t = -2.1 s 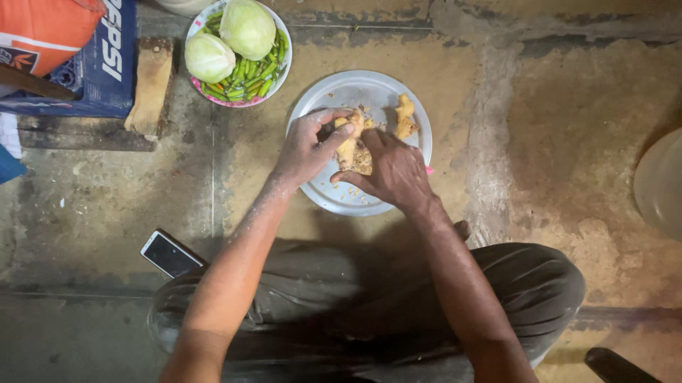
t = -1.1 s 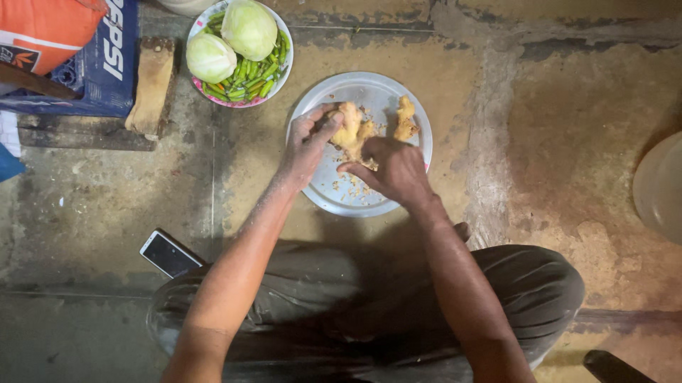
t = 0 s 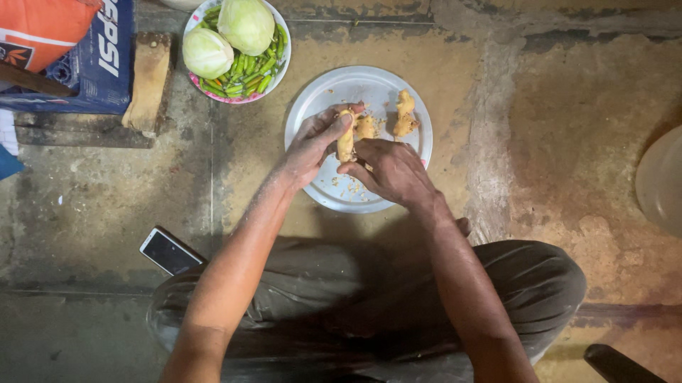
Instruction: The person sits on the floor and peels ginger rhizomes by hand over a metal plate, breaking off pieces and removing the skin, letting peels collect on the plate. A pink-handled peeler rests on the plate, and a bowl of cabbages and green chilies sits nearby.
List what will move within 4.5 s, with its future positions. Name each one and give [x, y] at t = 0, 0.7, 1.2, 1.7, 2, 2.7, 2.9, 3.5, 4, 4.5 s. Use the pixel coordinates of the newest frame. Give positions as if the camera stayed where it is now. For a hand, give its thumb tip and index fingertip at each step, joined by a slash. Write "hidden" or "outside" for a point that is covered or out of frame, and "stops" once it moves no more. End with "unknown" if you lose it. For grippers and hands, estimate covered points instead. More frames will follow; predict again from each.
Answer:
pink-handled peeling knife: [400, 155] [399, 155] [404, 151] [403, 156] [392, 109] [408, 135] [406, 138] [384, 126] [379, 133] [367, 148]
branched ginger piece: [345, 136] [348, 133] [349, 132] [351, 127] [353, 116] [349, 132] [349, 136] [358, 126] [354, 126] [353, 140]
left hand: [345, 118]/[359, 110] [349, 116]/[357, 105] [354, 116]/[352, 105] [349, 114]/[348, 98] [346, 115]/[345, 92] [345, 116]/[352, 100] [342, 120]/[350, 110] [347, 120]/[359, 104] [355, 126]/[351, 121] [355, 138]/[347, 125]
right hand: [340, 171]/[361, 156] [340, 171]/[367, 157] [343, 168]/[367, 148] [342, 166]/[363, 154] [383, 120]/[394, 98] [352, 157]/[374, 128] [349, 163]/[366, 135] [359, 142]/[376, 123] [355, 139]/[370, 134] [356, 158]/[369, 135]

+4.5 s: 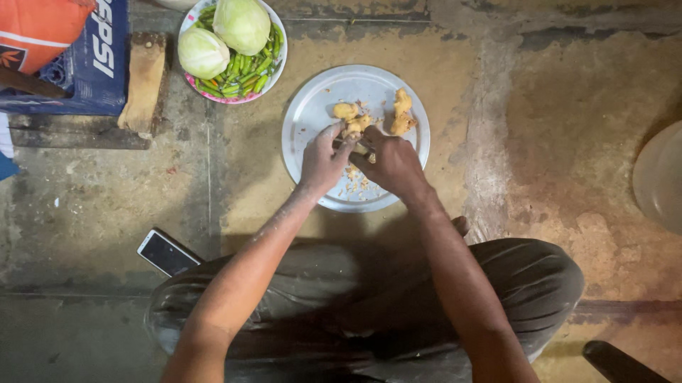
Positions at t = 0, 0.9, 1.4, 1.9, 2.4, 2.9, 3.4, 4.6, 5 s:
pink-handled peeling knife: [364, 147] [363, 138] [356, 143] [380, 129] [381, 117] [378, 124] [378, 146] hidden [404, 152]
branched ginger piece: [351, 139] [348, 129] [345, 133] [329, 107] [354, 113] [358, 124] stops
left hand: [353, 138]/[345, 124] [354, 134]/[345, 123] [346, 130]/[342, 124] [319, 102]/[334, 93] [347, 122]/[354, 98] [360, 140]/[365, 103] [357, 141]/[362, 105] [350, 119]/[357, 114] [348, 124]/[345, 117]
right hand: [354, 157]/[366, 134] [352, 149]/[365, 120] [351, 145]/[356, 132] [368, 140]/[383, 124] [379, 123]/[382, 111] [356, 146]/[371, 118] [356, 147]/[374, 127] [352, 151]/[371, 138] [349, 152]/[369, 146]

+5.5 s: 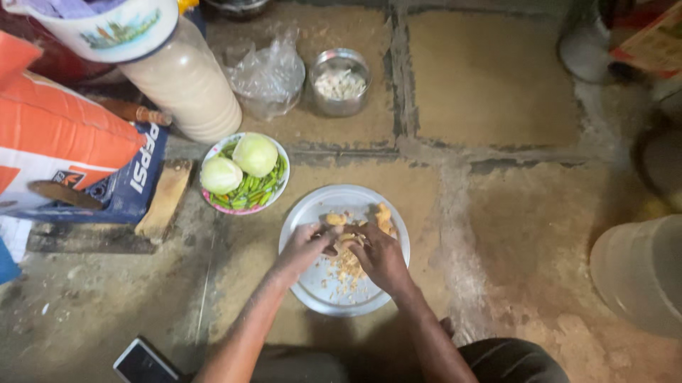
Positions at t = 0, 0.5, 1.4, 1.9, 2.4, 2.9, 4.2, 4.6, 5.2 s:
pink-handled peeling knife: [362, 232] [368, 225] [385, 242] [374, 242] [388, 241] [382, 245] [366, 227] [366, 226] [386, 236]
right hand: [349, 245]/[353, 230] [368, 227]/[369, 223] [346, 254]/[360, 230] [336, 261]/[354, 242] [340, 257]/[355, 240] [338, 265]/[352, 242] [364, 239]/[363, 224] [346, 251]/[359, 232] [346, 252]/[359, 236]

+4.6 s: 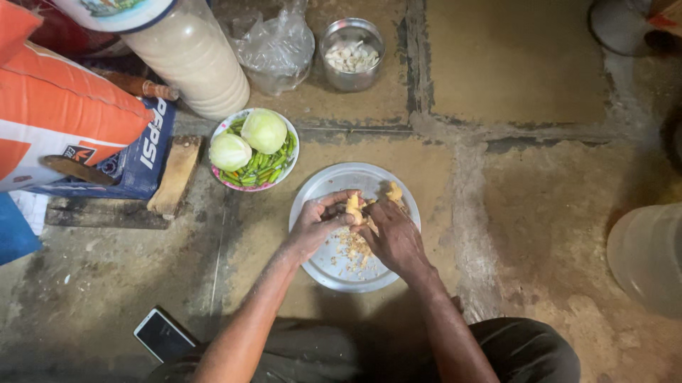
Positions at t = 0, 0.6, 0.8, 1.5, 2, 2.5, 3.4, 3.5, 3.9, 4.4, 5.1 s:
pink-handled peeling knife: [375, 204] [395, 214] [396, 218] [397, 217] [404, 224] [398, 217] [404, 225] [406, 226] [403, 219] stops
left hand: [353, 219]/[358, 193] [351, 213]/[358, 194] [352, 210]/[357, 195] [348, 205]/[354, 199] [348, 203]/[352, 198] [347, 202]/[352, 194] [344, 206]/[353, 196] [344, 205]/[353, 196] [346, 205]/[354, 198] stops
right hand: [355, 229]/[368, 210] [355, 229]/[368, 214] [357, 228]/[367, 215] [356, 233]/[372, 212] [355, 228]/[374, 222] [357, 228]/[373, 216] [358, 229]/[375, 223] [362, 226]/[377, 221] [364, 226]/[378, 219] [369, 223]/[380, 212] [374, 219]/[385, 210]

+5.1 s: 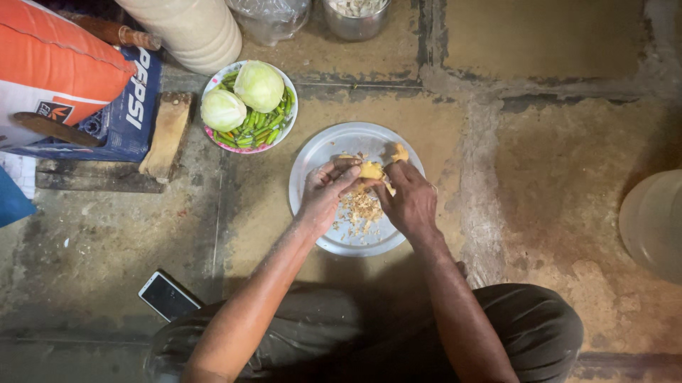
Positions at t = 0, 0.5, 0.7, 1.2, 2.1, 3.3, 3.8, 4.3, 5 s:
pink-handled peeling knife: [405, 178] [429, 203] [421, 202] [378, 173] [388, 192] [402, 198] [374, 172] [380, 170] [384, 178]
elongated ginger piece: hidden [379, 176] [378, 178] [352, 167] [352, 171] [352, 171] [354, 173] [355, 162] [361, 173]
left hand: [351, 171]/[356, 163] [335, 182]/[334, 176] [338, 178]/[334, 167] [342, 168]/[350, 152] [345, 169]/[358, 154] [347, 166]/[356, 160] [352, 170]/[355, 156] [353, 175]/[362, 152] [348, 184]/[358, 167]
right hand: [377, 183]/[388, 173] [386, 192]/[400, 168] [376, 196]/[381, 172] [365, 191]/[370, 173] [352, 198]/[369, 189] [351, 203]/[368, 192] [351, 202]/[369, 185] [375, 175]/[369, 175] [365, 189]/[371, 186]

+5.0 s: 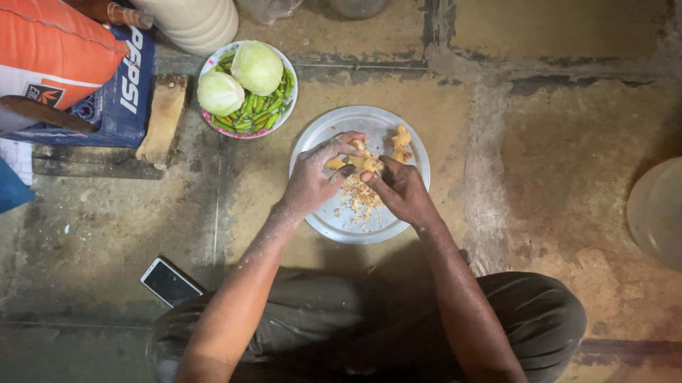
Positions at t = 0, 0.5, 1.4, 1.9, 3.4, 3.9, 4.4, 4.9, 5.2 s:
pink-handled peeling knife: [386, 164] [392, 160] [405, 179] hidden [382, 162] [369, 169] [370, 179] [400, 186] [397, 187]
elongated ginger piece: [362, 159] [362, 158] [349, 174] [352, 188] hidden hidden hidden hidden hidden
knobby ginger piece: [401, 144] [401, 144] hidden hidden [343, 158] [347, 167] [350, 171] [349, 168] [348, 160]
left hand: [349, 171]/[360, 153] [360, 169]/[363, 148] [346, 157]/[342, 160] [351, 161]/[359, 161] [335, 149]/[354, 143] [348, 159]/[360, 157] [351, 164]/[361, 157] [354, 167]/[359, 152] [350, 156]/[351, 136]
right hand: [366, 175]/[372, 172] [376, 166]/[378, 161] [351, 205]/[373, 185] [353, 204]/[367, 178] [379, 166]/[379, 160] [346, 197]/[362, 162] [346, 200]/[362, 178] [346, 201]/[369, 185] [345, 194]/[365, 180]

